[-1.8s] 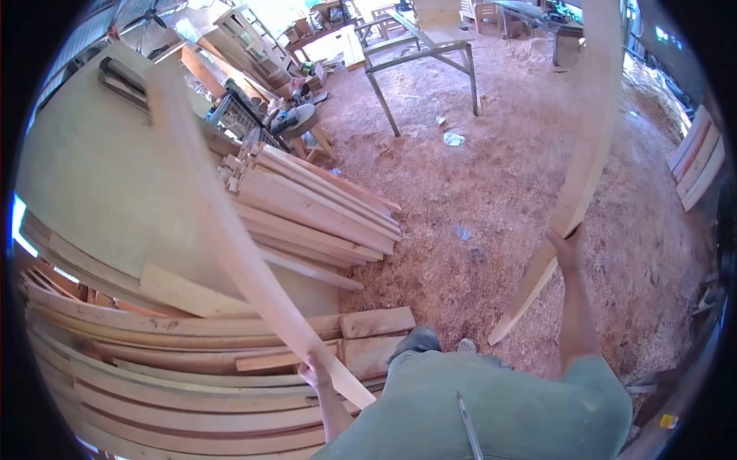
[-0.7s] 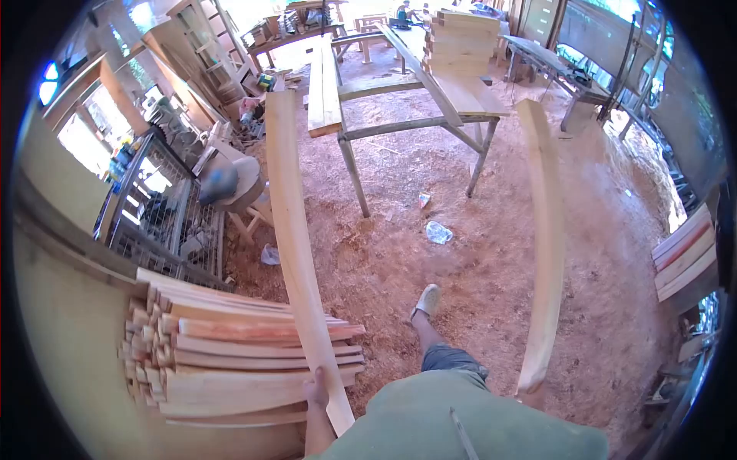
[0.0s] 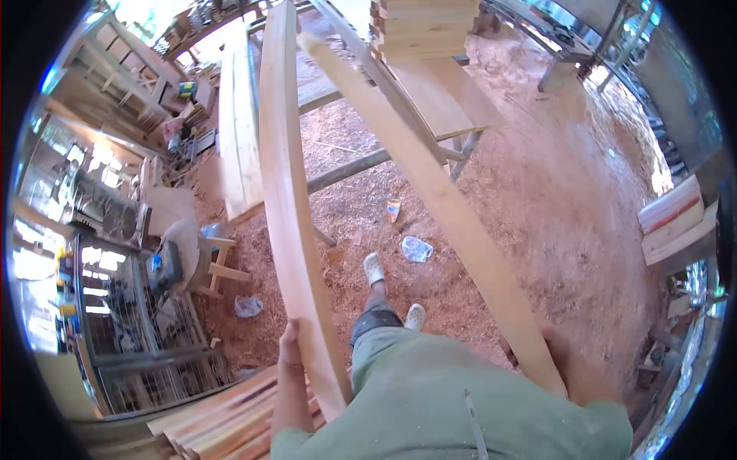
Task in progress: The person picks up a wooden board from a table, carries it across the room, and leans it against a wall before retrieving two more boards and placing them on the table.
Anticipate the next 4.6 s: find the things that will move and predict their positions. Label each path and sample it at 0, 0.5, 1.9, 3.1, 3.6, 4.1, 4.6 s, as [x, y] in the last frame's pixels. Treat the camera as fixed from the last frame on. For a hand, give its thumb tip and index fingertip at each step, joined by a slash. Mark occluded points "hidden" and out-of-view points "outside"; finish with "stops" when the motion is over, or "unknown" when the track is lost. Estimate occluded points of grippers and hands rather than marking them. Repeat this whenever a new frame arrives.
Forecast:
long pinkish wooden board: [288, 207] [294, 155] [287, 138] [303, 194] [316, 234] [330, 232] [325, 204]
long yellowish knotty wooden board: [443, 201] [385, 131] [384, 129] [387, 180] [386, 176] [414, 189] [412, 170]
left hand: [289, 321]/[311, 311] [281, 228]/[304, 229] [292, 215]/[309, 221] [322, 345]/[361, 321] [347, 357]/[372, 323] [365, 351]/[388, 318] [361, 352]/[382, 320]
right hand: [525, 329]/[502, 332] [491, 205]/[467, 234] [503, 239]/[490, 244] [463, 281]/[435, 270] [476, 192]/[428, 171] [501, 180]/[460, 173] [473, 180]/[441, 161]

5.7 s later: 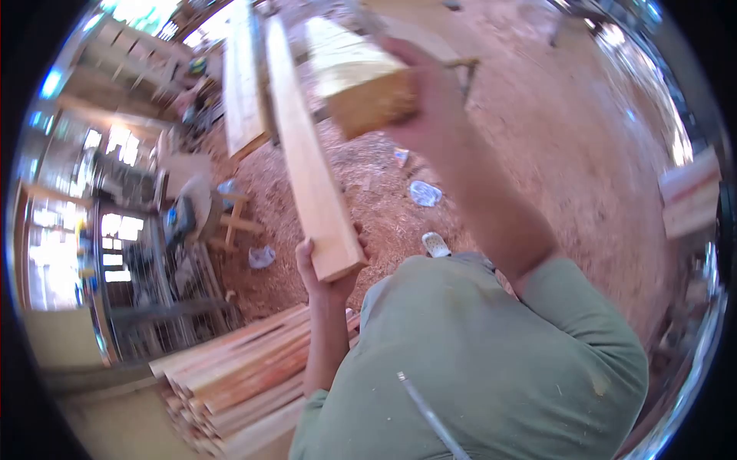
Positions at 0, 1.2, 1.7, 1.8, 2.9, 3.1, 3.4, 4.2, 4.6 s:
long pinkish wooden board: [294, 121] [300, 59] [286, 69] [286, 69] [286, 79] [289, 78] [279, 50] [260, 53] [263, 58]
long yellowish knotty wooden board: [340, 52] [411, 89] [336, 67] [340, 66] [332, 63] [345, 67] [343, 59] [333, 47] [336, 56]
left hand: [306, 241]/[345, 217] [248, 130]/[268, 85] [240, 144]/[273, 105] [241, 145]/[270, 104] [362, 240]/[376, 251] [344, 214]/[358, 228] [301, 110]/[312, 127] [274, 129]/[282, 133] [386, 178]/[400, 193]
right hand: [392, 42]/[360, 50] [407, 50]/[385, 57] [402, 56]/[370, 63] [405, 57]/[370, 63] [438, 185]/[437, 184] [440, 195]/[440, 199] [438, 197]/[437, 198] [436, 169]/[435, 173] [410, 175]/[411, 181]

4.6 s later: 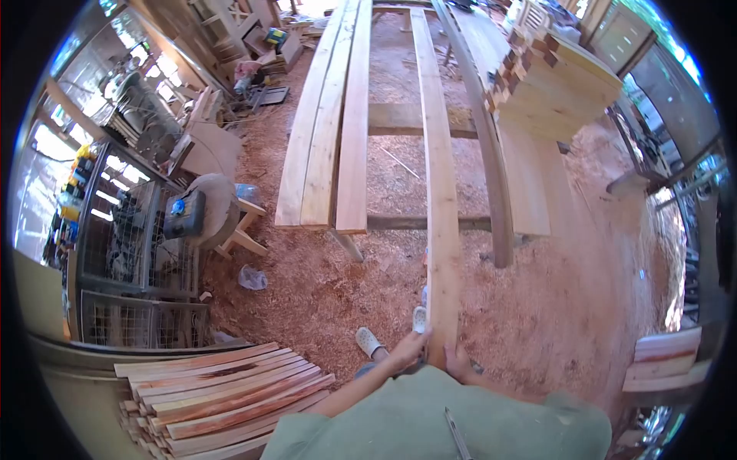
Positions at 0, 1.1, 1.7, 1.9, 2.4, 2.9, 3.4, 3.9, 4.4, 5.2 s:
long yellowish knotty wooden board: [440, 161] [424, 202] [421, 315] [417, 332] [456, 338] [394, 254] [445, 230] [440, 234] [424, 187] [400, 120]
left hand: [427, 329]/[429, 339] [401, 330]/[380, 332] [397, 391]/[400, 390] [411, 357]/[404, 361] [461, 366]/[429, 345] [452, 349]/[441, 308] [486, 310]/[475, 285] [449, 342]/[468, 331] [418, 241]/[438, 245] [428, 164]/[412, 159]
right hand: [450, 340]/[445, 336] [424, 323]/[422, 321] [432, 270]/[417, 272] [449, 256]/[429, 254] [692, 281]/[681, 255] [581, 451]/[585, 439] outside/[501, 452] [475, 393]/[471, 371] [465, 414]/[461, 413] [435, 301]/[422, 294]

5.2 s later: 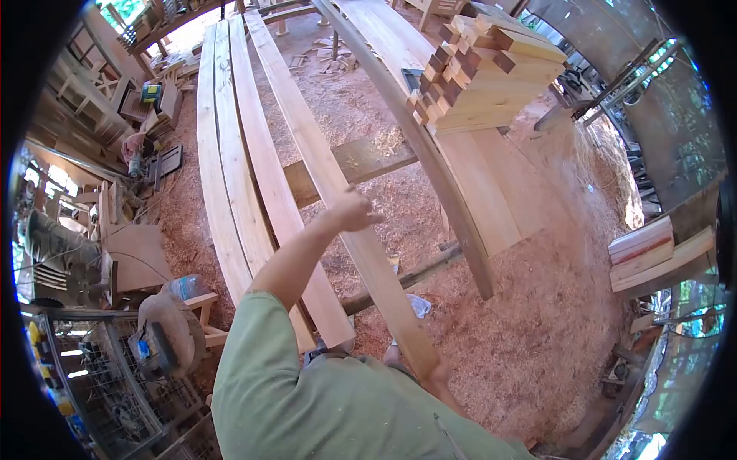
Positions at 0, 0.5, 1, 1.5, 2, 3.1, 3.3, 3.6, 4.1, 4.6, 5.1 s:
long pinkish wooden board: [265, 161] [265, 161] [265, 161] [265, 161] [265, 161] [265, 161] [265, 161] [265, 161] [265, 143] [265, 147] [272, 164]
long yellowish knotty wooden board: [328, 178] [308, 184] [306, 187] [291, 160] [303, 146] [296, 131] [296, 133] [300, 138] [293, 139] [293, 143] [299, 157]
left hand: [382, 226]/[360, 222] [352, 246]/[339, 245] [222, 391]/[229, 395] [198, 367]/[203, 371] [149, 306]/[159, 313] [322, 122]/[321, 123] [318, 131]/[311, 132] [317, 136]/[317, 134] [315, 136]/[312, 137] [311, 134]/[310, 134] [293, 128]/[295, 126]
right hand: [439, 348]/[424, 345] [395, 303]/[375, 309] [390, 303]/[374, 296] [404, 312]/[377, 295] [399, 302]/[386, 290] [283, 172]/[311, 178] [301, 199]/[326, 210] [365, 323]/[376, 346] [381, 318]/[381, 322] [378, 325]/[369, 319] [404, 340]/[395, 328]

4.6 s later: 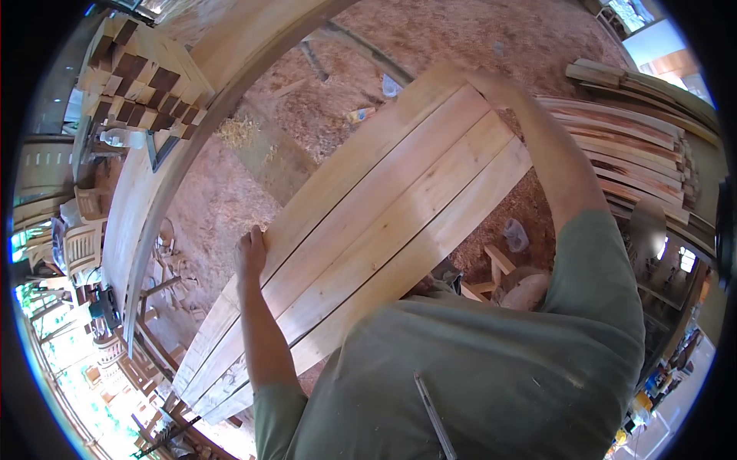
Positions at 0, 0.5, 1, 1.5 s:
long pinkish wooden board: [297, 274] [313, 256] stops
long yellowish knotty wooden board: [278, 242] [292, 223] [288, 233] [294, 220]
left hand: [258, 230]/[259, 235] [260, 252]/[257, 254] stops
right hand: [452, 68]/[446, 84] [455, 49]/[441, 66] [456, 51]/[437, 73] [445, 47]/[439, 52]

